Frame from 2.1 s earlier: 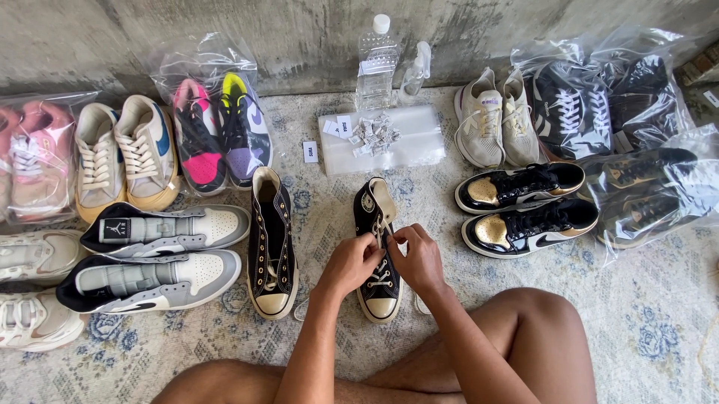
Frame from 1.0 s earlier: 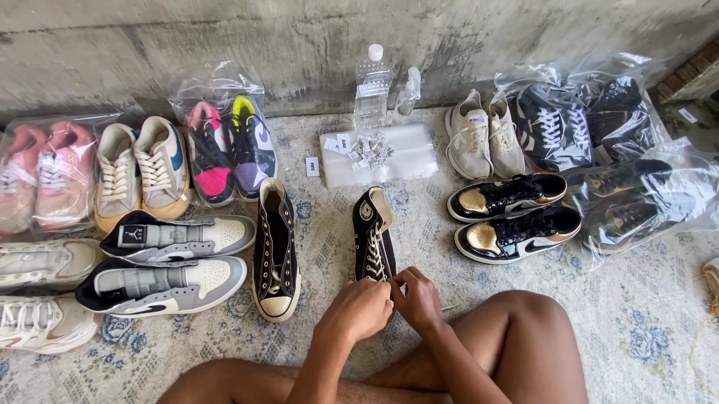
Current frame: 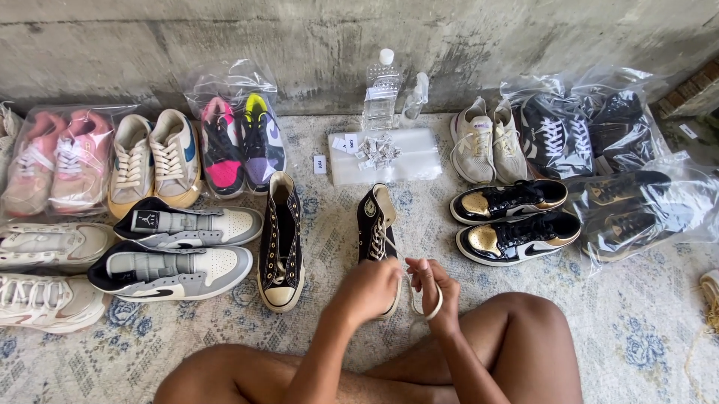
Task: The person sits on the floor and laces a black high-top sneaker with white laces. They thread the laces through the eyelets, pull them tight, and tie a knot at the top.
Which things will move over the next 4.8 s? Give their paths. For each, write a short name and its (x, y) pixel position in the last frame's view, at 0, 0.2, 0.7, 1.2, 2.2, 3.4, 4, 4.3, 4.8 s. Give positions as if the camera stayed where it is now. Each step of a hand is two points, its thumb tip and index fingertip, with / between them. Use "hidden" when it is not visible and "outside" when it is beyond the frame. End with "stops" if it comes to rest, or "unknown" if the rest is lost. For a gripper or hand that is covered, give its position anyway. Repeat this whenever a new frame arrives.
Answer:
black high-top sneaker: (379, 249) (379, 249) (379, 249) (379, 249) (379, 249) (379, 249) (379, 249) (376, 258) (367, 263)
white shoelace: (391, 254) (392, 259) (384, 263) (388, 261) (388, 258) (359, 267) (362, 271) (358, 282) (357, 277)
left hand: (393, 274)/(394, 285) (369, 250)/(374, 230) (368, 247)/(381, 233) (376, 244)/(376, 235) (369, 262)/(371, 256) (337, 294)/(335, 299) (348, 268)/(343, 262) (379, 235)/(360, 227) (348, 237)/(340, 241)
right hand: (421, 264)/(405, 264) (428, 251)/(410, 254) (423, 251)/(402, 273) (427, 260)/(409, 281) (430, 245)/(415, 267) (406, 239)/(403, 243) (379, 245)/(382, 255) (376, 250)/(383, 265) (372, 255)/(372, 257)

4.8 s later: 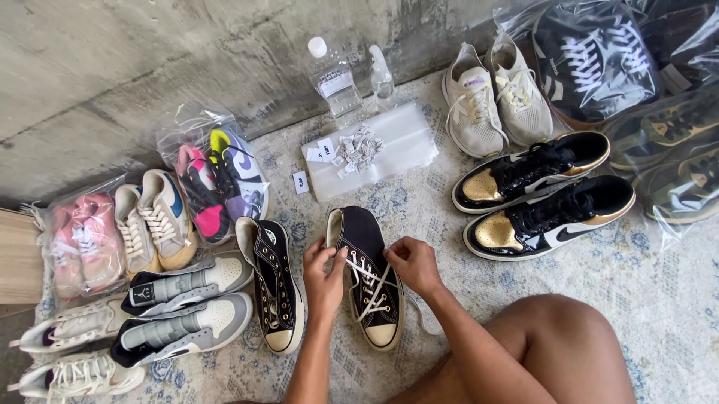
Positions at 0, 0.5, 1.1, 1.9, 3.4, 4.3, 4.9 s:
left hand: (346, 250)/(342, 252) (341, 252)/(344, 255) (365, 251)/(370, 242) (355, 240)/(355, 232) (360, 249)/(356, 242) (357, 251)/(358, 246) (353, 253)/(353, 237)
right hand: (387, 255)/(389, 255) (392, 256)/(379, 238) (374, 245)/(383, 216) (382, 246)/(388, 214) (357, 267)/(381, 217) (374, 255)/(355, 224) (367, 252)/(368, 248)

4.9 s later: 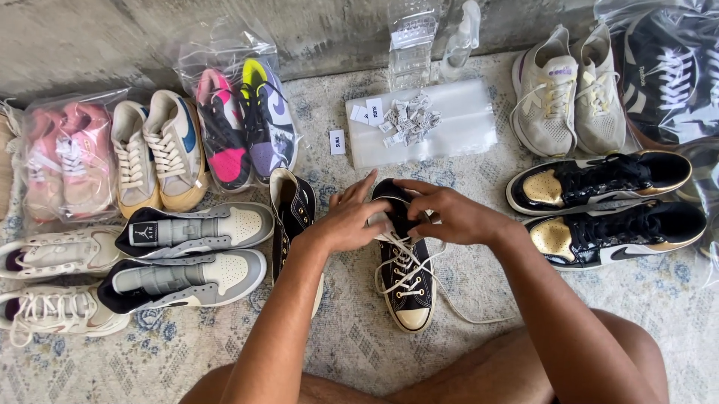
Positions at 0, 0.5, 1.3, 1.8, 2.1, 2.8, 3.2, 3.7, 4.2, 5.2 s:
black high-top sneaker: (402, 257) (401, 256) (400, 254) (405, 258) (408, 258) (405, 260) (400, 264) (403, 282) (406, 275) (408, 277)
left hand: (389, 228)/(387, 210) (387, 223)/(386, 216) (399, 219)/(392, 215) (399, 221)/(396, 220) (397, 215)/(398, 211) (383, 225)/(383, 215) (385, 222)/(394, 214) (391, 229)/(389, 233) (393, 245)/(393, 234) (390, 217)/(394, 222)
right hand: (412, 230)/(413, 226) (387, 280)/(419, 199) (380, 273)/(405, 220) (379, 281)/(407, 209) (402, 217)/(385, 197) (398, 225)/(401, 222) (400, 222)/(407, 225) (408, 231)/(415, 245) (412, 235)/(409, 245) (413, 234)/(407, 231)

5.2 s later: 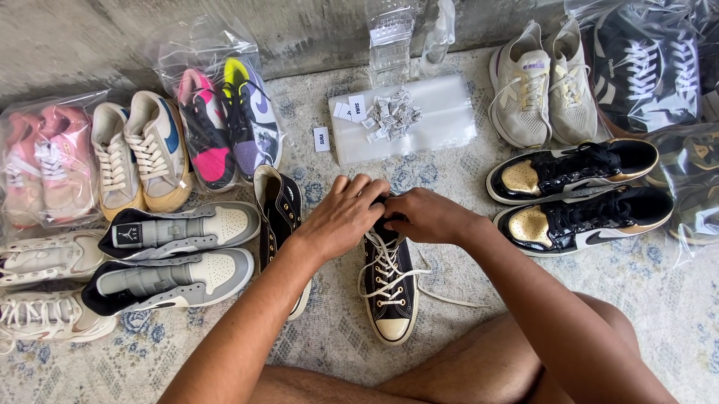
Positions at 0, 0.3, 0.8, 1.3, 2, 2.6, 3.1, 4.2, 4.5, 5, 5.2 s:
left hand: (370, 211)/(374, 215) (352, 221)/(380, 205) (366, 229)/(378, 223) (364, 236)/(380, 225) (374, 235)/(378, 237) (365, 234)/(380, 224) (363, 230)/(380, 216) (369, 219)/(390, 200) (373, 220)/(392, 205) (369, 217)/(389, 197) (368, 215)/(385, 202)
right hand: (393, 226)/(387, 223) (390, 227)/(383, 228) (395, 226)/(388, 225) (396, 228)/(391, 231) (397, 228)/(394, 226) (412, 239)/(402, 234) (404, 228)/(398, 226) (410, 222)/(397, 224) (408, 221)/(397, 222) stops

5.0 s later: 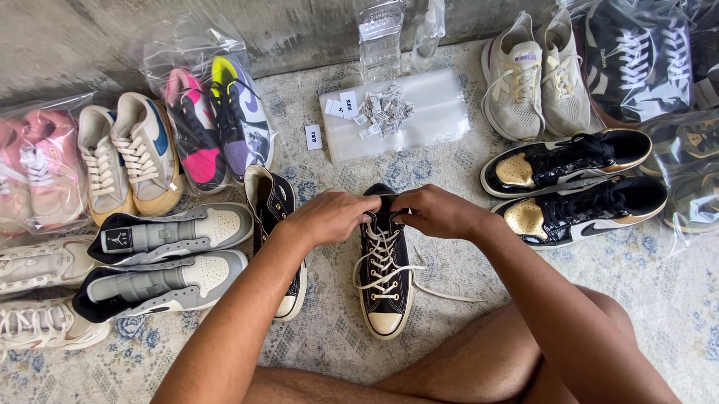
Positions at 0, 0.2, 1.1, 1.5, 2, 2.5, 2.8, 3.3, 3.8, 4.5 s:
black high-top sneaker: (384, 263) (381, 264) (383, 256) (386, 257) (383, 259) (391, 264) (399, 265) (399, 262) (394, 251) (391, 265)
white shoelace: (384, 267) (384, 267) (384, 267) (384, 267) (384, 267) (384, 267) (384, 267) (384, 267) (384, 267) (396, 259)
left hand: (362, 215)/(381, 195) (360, 214)/(377, 200) (371, 213)/(365, 210) (373, 218)/(375, 217) (371, 216)/(370, 215) (386, 226)/(381, 225) (378, 226)/(371, 224) (375, 227)/(373, 225) (355, 241)/(352, 236) (372, 232)/(368, 225)
right hand: (399, 219)/(393, 220) (395, 218)/(389, 218) (395, 217)/(400, 210) (398, 223)/(401, 219) (383, 236)/(418, 186) (371, 269)/(405, 206) (391, 270)/(397, 208) (391, 264)/(405, 200) (390, 259)/(383, 214) (382, 272)/(406, 220)

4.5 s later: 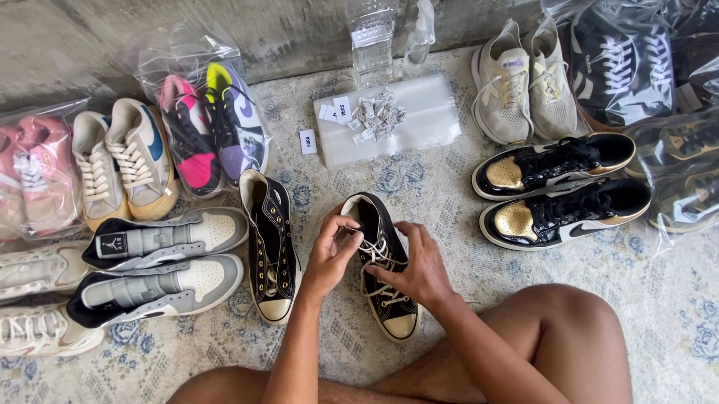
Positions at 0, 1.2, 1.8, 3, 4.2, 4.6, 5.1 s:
white shoelace: (380, 257) (355, 268) (339, 289) (343, 288) (370, 305) (374, 301) (382, 278)
left hand: (363, 234)/(359, 227) (367, 242)/(371, 227) (379, 266)/(381, 247) (335, 269)/(333, 269) (362, 299)/(358, 288) (358, 270)/(348, 238) (364, 270)/(359, 256)
right hand: (373, 273)/(397, 222) (403, 253)/(402, 260) (388, 260)/(389, 265) (396, 255)/(398, 261) (476, 234)/(477, 230) (498, 182)/(489, 193) (471, 193)/(463, 204)

